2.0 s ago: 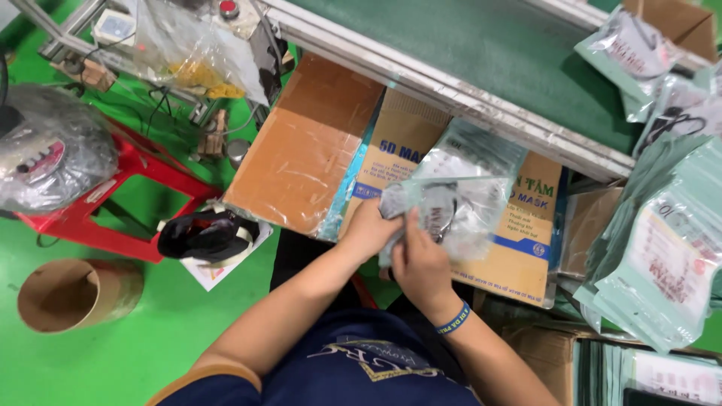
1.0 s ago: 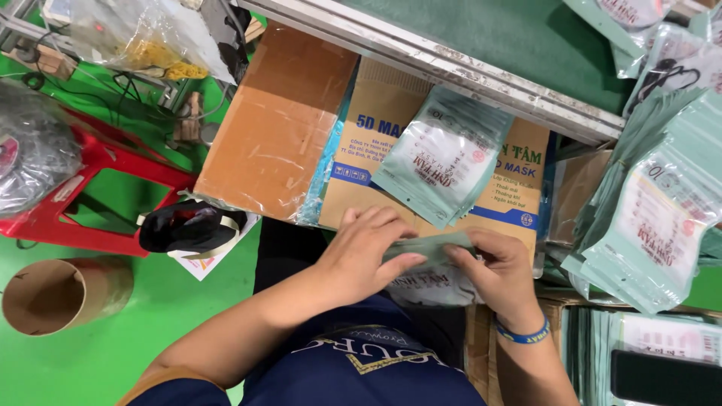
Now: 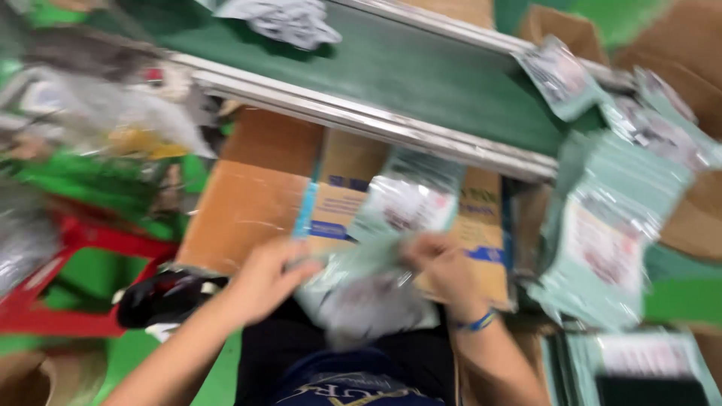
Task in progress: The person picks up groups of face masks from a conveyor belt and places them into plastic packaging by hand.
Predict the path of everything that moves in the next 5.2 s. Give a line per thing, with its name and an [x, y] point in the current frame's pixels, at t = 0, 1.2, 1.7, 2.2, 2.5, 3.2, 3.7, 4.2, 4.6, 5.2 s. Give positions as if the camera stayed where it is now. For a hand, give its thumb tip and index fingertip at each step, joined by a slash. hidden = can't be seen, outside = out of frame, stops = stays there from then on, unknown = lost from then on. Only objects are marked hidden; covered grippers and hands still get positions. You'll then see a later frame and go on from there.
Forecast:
mint green mask pouch: [367, 293] [543, 97] stops
bunch of grey face masks: [370, 307] [542, 91] stops
bunch of grey face masks: [282, 19] [343, 88] [375, 247] [339, 271] [349, 266] [354, 322] [360, 317] [348, 292] [345, 247] [372, 322]
mint green mask pouch: [406, 201] [406, 201] [406, 201] [406, 201] [406, 201] [406, 201] [372, 204] [381, 221] [404, 244] [373, 316]
left hand: [317, 267]/[322, 251] [340, 124]/[329, 83] [354, 261]/[365, 220] [339, 277]/[335, 234] [345, 277]/[343, 234] [334, 335]/[355, 293] [345, 308]/[346, 294] [343, 297]/[355, 280] [361, 246]/[357, 235] [384, 322]/[377, 305]
right hand: [409, 255]/[411, 258] [341, 213]/[374, 149] [371, 256]/[387, 228] [346, 290]/[356, 243] [359, 287]/[364, 258] [370, 266]/[366, 245] [381, 245]/[382, 240] [380, 222]/[367, 218] [364, 249]/[361, 218] [374, 308]/[364, 287]

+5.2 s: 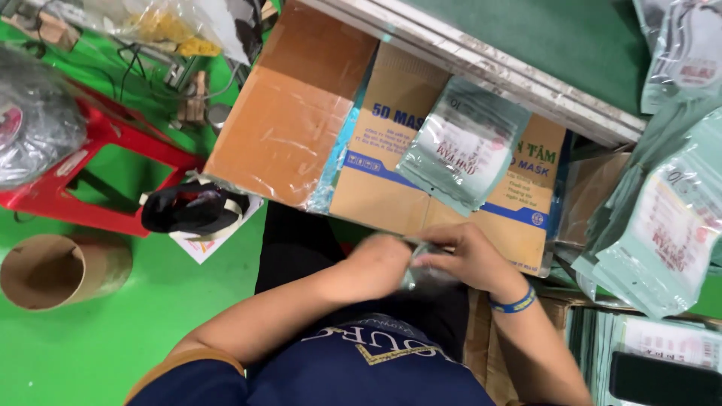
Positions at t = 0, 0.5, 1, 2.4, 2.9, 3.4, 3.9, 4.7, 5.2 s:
bunch of grey face masks: [429, 276] [413, 267] [417, 267] hidden hidden hidden hidden hidden hidden
mint green mask pouch: [429, 271] [417, 256] [421, 253] hidden hidden hidden hidden hidden hidden
bunch of grey face masks: hidden hidden hidden outside outside [447, 148] [406, 197] [402, 272] [421, 255]
left hand: [425, 280]/[419, 263] [409, 241]/[404, 232] [395, 240]/[385, 236] [345, 82]/[329, 23] outside [429, 173]/[434, 110] [390, 213]/[395, 162] [361, 281]/[388, 242] [414, 253]/[414, 232]
right hand: [420, 265]/[413, 242] [430, 245]/[426, 243] [457, 249]/[451, 239] [461, 238]/[451, 229] [430, 226]/[426, 215] [438, 191]/[447, 164] [405, 219]/[414, 191] [437, 221]/[440, 209] [450, 200]/[451, 189]

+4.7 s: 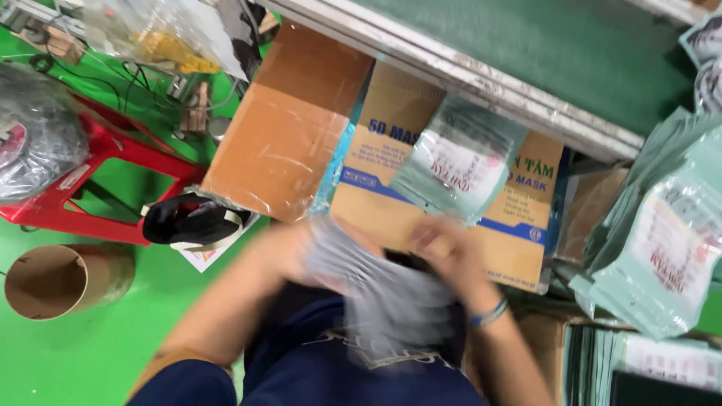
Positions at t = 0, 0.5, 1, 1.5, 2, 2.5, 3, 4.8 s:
bunch of grey face masks: [384, 291] [412, 266] [421, 265] [400, 217] [406, 241] [422, 282] [413, 294] hidden
mint green mask pouch: [458, 160] [450, 158] [453, 155] [460, 214] [411, 246] [418, 275] [417, 283] hidden
left hand: [348, 296]/[375, 255] [406, 262]/[408, 239] [410, 254]/[417, 235] [399, 209]/[402, 183] [416, 255]/[437, 243] [408, 262]/[410, 244] [395, 262]/[387, 254] [364, 161]/[368, 151]
right hand: [428, 231]/[431, 220] [444, 208]/[445, 198] [436, 194]/[423, 177] [453, 196]/[448, 180] [389, 284]/[380, 250] [442, 261]/[435, 254] [464, 275]/[451, 269] outside

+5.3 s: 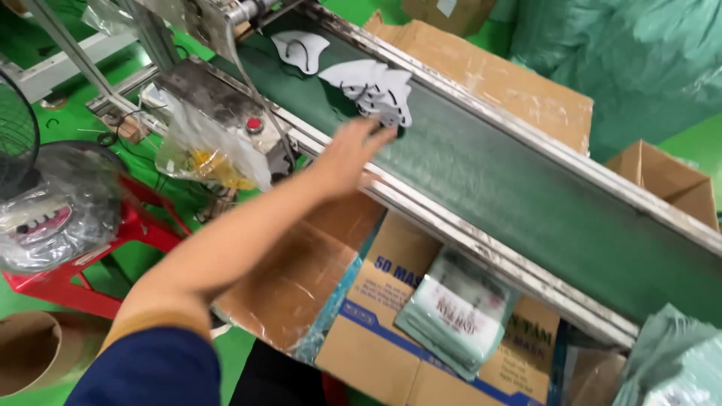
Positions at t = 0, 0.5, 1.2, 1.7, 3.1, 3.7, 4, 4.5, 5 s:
bunch of grey face masks: [372, 90] [389, 118] outside outside outside outside outside outside outside
mint green mask pouch: [455, 314] [455, 314] [455, 314] [455, 314] [455, 314] [461, 379] outside outside outside
left hand: [379, 178]/[394, 129] [394, 125]/[398, 110] outside/[388, 373] outside/[384, 384] outside outside outside outside/[409, 397] outside

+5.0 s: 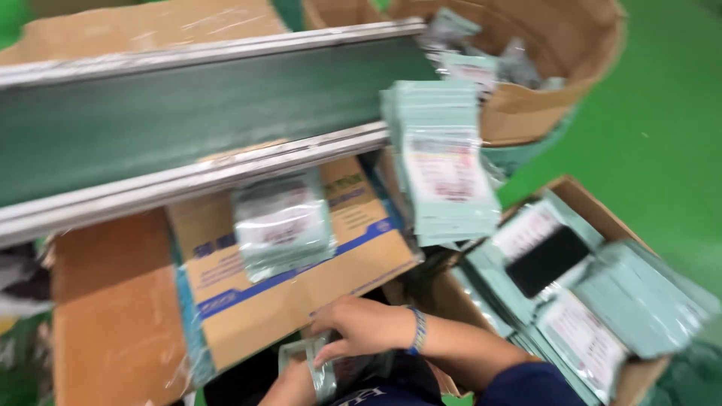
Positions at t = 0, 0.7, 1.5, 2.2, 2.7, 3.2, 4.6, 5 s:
bunch of grey face masks: [344, 370] [310, 376] [304, 379] hidden hidden hidden hidden hidden
mint green mask pouch: [333, 367] [314, 366] [281, 381] [412, 45] hidden hidden hidden hidden
bunch of grey face masks: hidden hidden hidden outside [16, 133] [62, 115] [270, 329] [261, 400]
left hand: [340, 366]/[341, 331] [276, 372]/[276, 359] [268, 377]/[256, 373] [230, 339]/[229, 328] [59, 169]/[63, 110] [81, 134]/[47, 93] [279, 330]/[259, 295] [259, 380]/[265, 338]
right hand: [322, 366]/[309, 338] [323, 350]/[308, 344] [321, 320]/[312, 318] [447, 166]/[440, 153] unknown

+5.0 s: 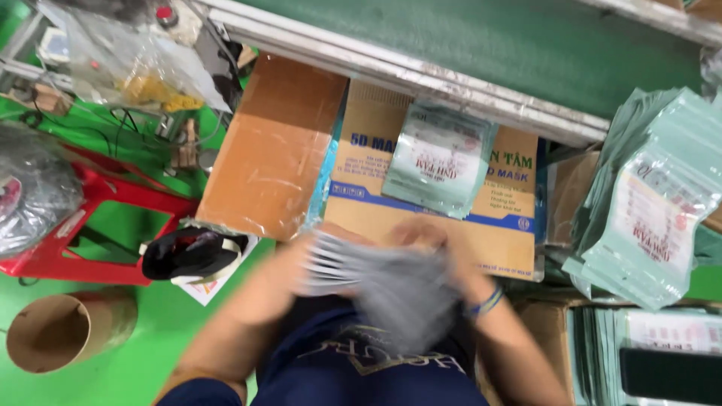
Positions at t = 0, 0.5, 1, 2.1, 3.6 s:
bunch of grey face masks: [389, 288] [399, 264] [406, 258] [428, 304] [443, 304]
mint green mask pouch: [439, 158] [435, 162] [437, 185] [428, 294] [444, 295]
left hand: [366, 272]/[383, 243] [398, 263]/[407, 230] [397, 257]/[409, 231] [408, 289]/[409, 278] [411, 281]/[408, 273]
right hand: [424, 225]/[409, 218] [428, 212]/[430, 207] [436, 193]/[425, 185] [425, 277]/[423, 263] [463, 284]/[448, 270]

